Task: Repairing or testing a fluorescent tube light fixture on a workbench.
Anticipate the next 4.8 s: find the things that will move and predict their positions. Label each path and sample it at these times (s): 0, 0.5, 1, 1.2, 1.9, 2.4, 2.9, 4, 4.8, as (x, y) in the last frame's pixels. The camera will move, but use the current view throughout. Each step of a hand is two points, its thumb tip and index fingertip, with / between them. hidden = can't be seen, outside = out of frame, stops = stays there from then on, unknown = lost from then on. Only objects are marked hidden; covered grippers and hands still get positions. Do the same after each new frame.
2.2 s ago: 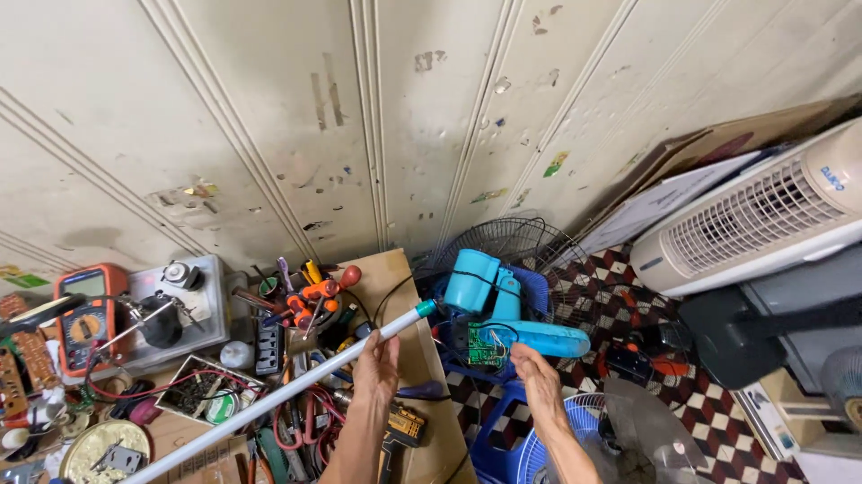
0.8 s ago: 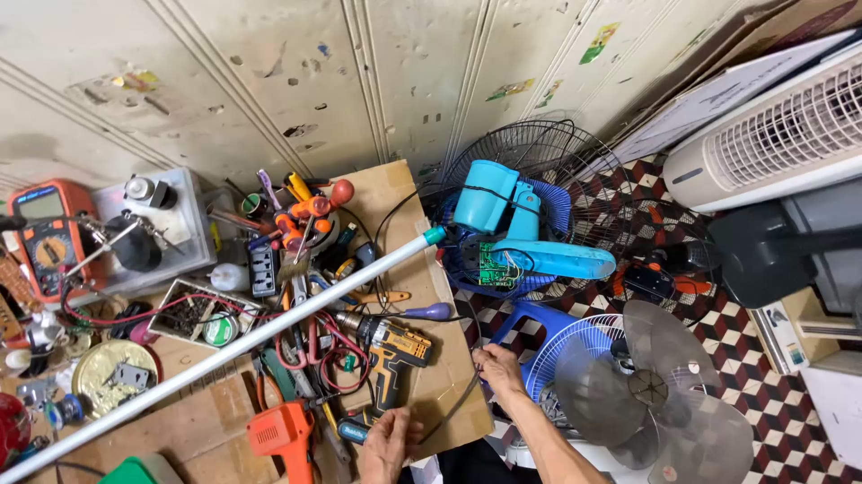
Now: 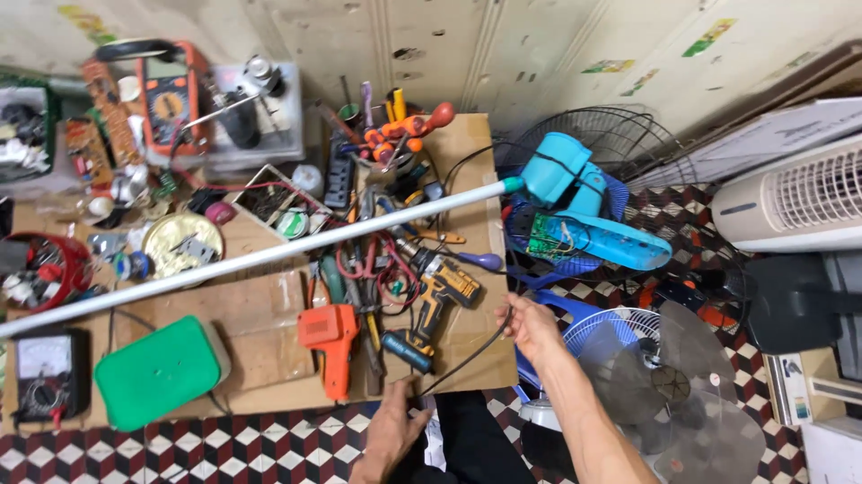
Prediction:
black power cord with two-pin plug: (556, 163) (556, 163) (556, 163) (556, 163) (556, 163) (556, 163) (556, 163) (556, 163) (606, 200)
long black cable: (465, 360) (421, 401) outside outside (312, 479) (362, 473) (407, 442) (432, 404) hidden
left hand: (426, 408)/(404, 383) (411, 394)/(411, 395) (348, 416)/(353, 399) (292, 453)/(319, 464) (265, 438)/(281, 418) (351, 410)/(357, 396) (408, 416)/(406, 400) (430, 397)/(424, 391) unknown
right hand: (512, 295)/(505, 299) (471, 383)/(457, 365) (377, 415)/(370, 403) (376, 399)/(364, 406) (391, 389)/(380, 394) (392, 403)/(383, 410) (381, 416)/(374, 416) (429, 407)/(422, 399) (608, 198)/(608, 196)

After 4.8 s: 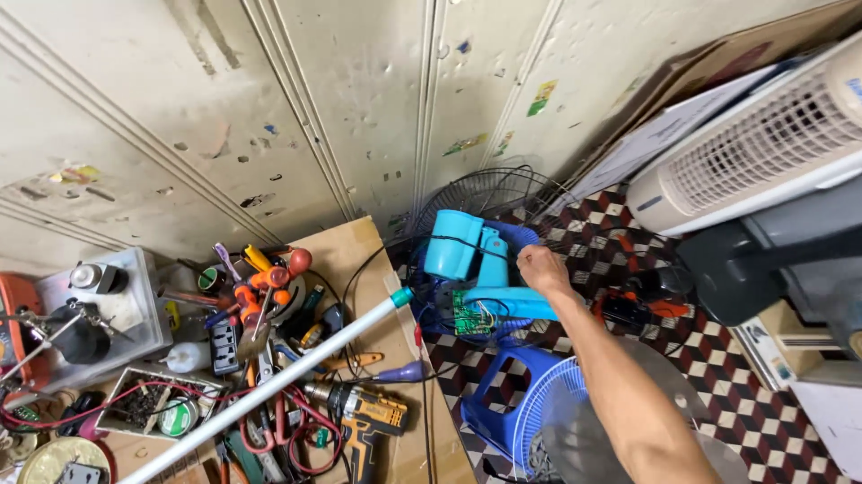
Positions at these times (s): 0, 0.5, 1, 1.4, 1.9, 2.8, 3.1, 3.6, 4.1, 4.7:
black power cord with two-pin plug: (519, 258) (512, 247) (514, 150) (203, 449) (143, 467) (190, 374) (219, 365) (240, 359) (233, 362) (229, 365)
long black cable: hidden hidden (435, 453) (429, 474) outside stops
right hand: (520, 255)/(520, 251) (511, 257)/(512, 254) (470, 196)/(471, 184) (224, 475)/(235, 469) outside (186, 378)/(188, 362) (227, 371)/(230, 356) (249, 360)/(262, 347) (247, 365)/(246, 354) (247, 365)/(247, 360)

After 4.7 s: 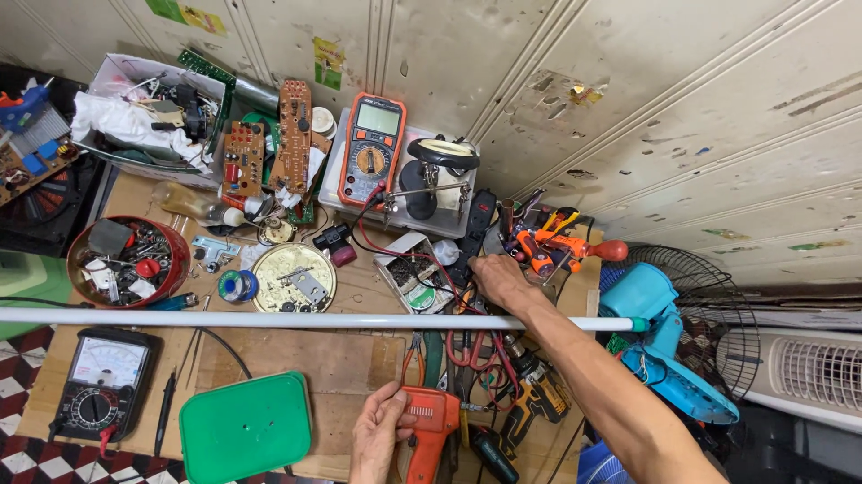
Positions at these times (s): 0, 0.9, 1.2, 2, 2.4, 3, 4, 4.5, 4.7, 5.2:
left hand: (399, 397)/(397, 387) (407, 393)/(405, 385) (407, 390)/(407, 382) (421, 386)/(423, 376) (420, 391)/(428, 383) (446, 465)/(455, 452) outside outside outside (371, 467)/(374, 440)
right hand: (478, 275)/(477, 271) (474, 284)/(468, 277) (474, 284)/(468, 279) (473, 339)/(478, 307) (455, 406)/(467, 364) outside/(547, 478) outside outside outside (442, 474)/(456, 423)

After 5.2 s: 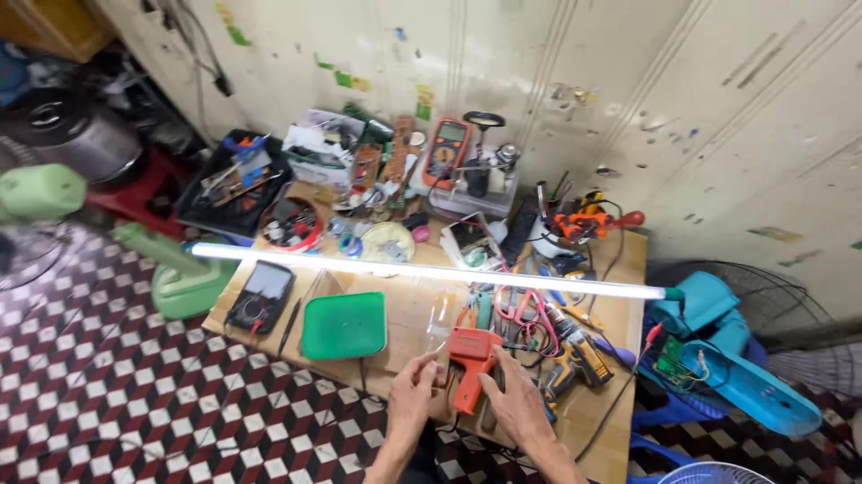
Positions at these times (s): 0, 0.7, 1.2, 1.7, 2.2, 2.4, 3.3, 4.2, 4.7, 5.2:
black power cord with two-pin plug: (513, 249) (536, 246) (532, 272) (532, 273) (527, 272) (526, 271) (528, 265) (725, 189) outside (805, 243)
left hand: (433, 366)/(438, 357) (515, 284)/(518, 274) (514, 299)/(521, 285) (514, 297)/(520, 285) (513, 295)/(516, 286) (513, 294)/(512, 284) (515, 299)/(512, 292) (501, 280)/(497, 258) (515, 375)/(512, 367) (497, 348)/(498, 349)
right hand: (485, 377)/(501, 346) (545, 250)/(539, 239) (534, 279)/(531, 276) (535, 278)/(532, 274) (530, 277)/(528, 272) (527, 279)/(525, 276) (523, 268)/(522, 268) (732, 208)/(738, 201) outside (799, 260)/(803, 257)

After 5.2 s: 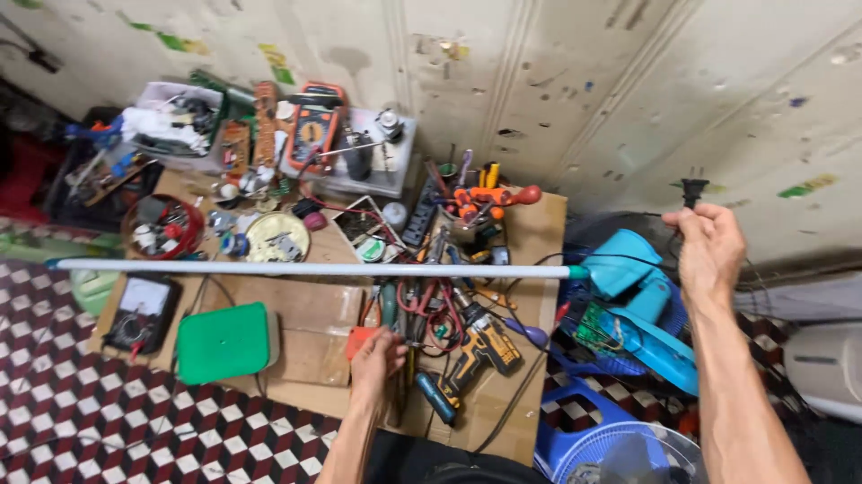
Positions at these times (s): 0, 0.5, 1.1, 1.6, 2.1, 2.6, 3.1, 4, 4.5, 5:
long white tube light with green end caps: (310, 269) (284, 269) (252, 262) (252, 258) (259, 257) (257, 258) (266, 266) (300, 275) (311, 269) (308, 269)
black power cord with two-pin plug: (692, 192) (447, 236) (427, 228) (428, 229) (421, 229) (421, 230) (408, 218) (410, 236) stops
left hand: (388, 334)/(394, 331) (308, 279)/(317, 280) (314, 278)/(316, 276) (314, 275)/(317, 277) (315, 275)/(316, 276) (315, 275)/(320, 282) (318, 274)/(327, 281) (324, 272)/(330, 285) (320, 267)/(326, 288) (319, 268)/(326, 289)
right hand: (686, 212)/(691, 207) (447, 243)/(450, 231) (433, 232)/(435, 232) (432, 236)/(435, 235) (431, 238)/(427, 235) (425, 237)/(426, 239) (404, 231)/(405, 225) (420, 368)/(434, 354) (426, 373)/(439, 361) (422, 378)/(434, 364)

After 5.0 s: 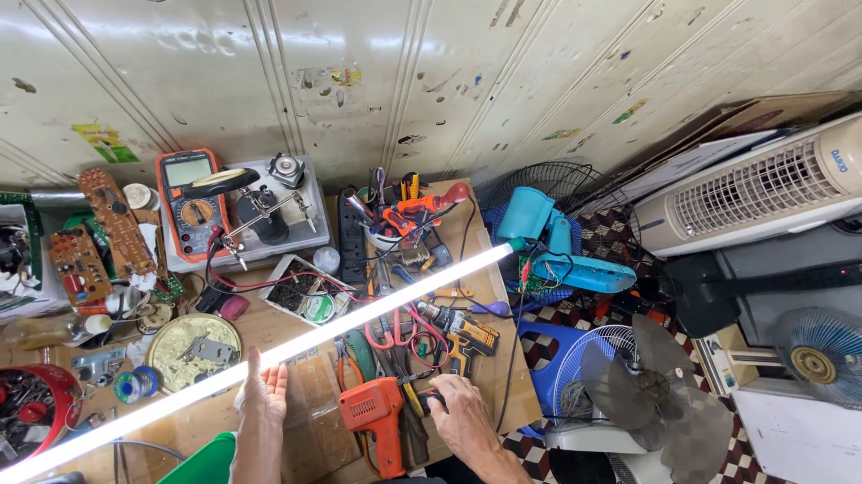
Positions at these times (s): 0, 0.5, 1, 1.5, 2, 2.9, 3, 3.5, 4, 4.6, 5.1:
long white tube light with green end caps: (256, 362) (274, 363) (281, 359) (283, 358) (242, 387) (244, 382) (245, 381) (236, 385) (239, 387) (230, 394) (224, 397)
black power cord with two-pin plug: (353, 272) (353, 272) (353, 272) (353, 272) (353, 272) (370, 256) stops
left hand: (249, 352)/(262, 371) (269, 349)/(273, 361) (269, 345)/(276, 365) (271, 346)/(278, 364) (271, 356)/(280, 374) (273, 354)/(286, 371) (274, 354)/(286, 370) (275, 354)/(286, 364) (274, 365)/(274, 366) (277, 374)/(276, 367) (273, 373)/(273, 363)
right hand: (433, 401)/(435, 383) (433, 403)/(436, 385) (396, 394)/(394, 375) (392, 388)/(389, 367) (357, 282)/(352, 269) (375, 275)/(367, 260) stops

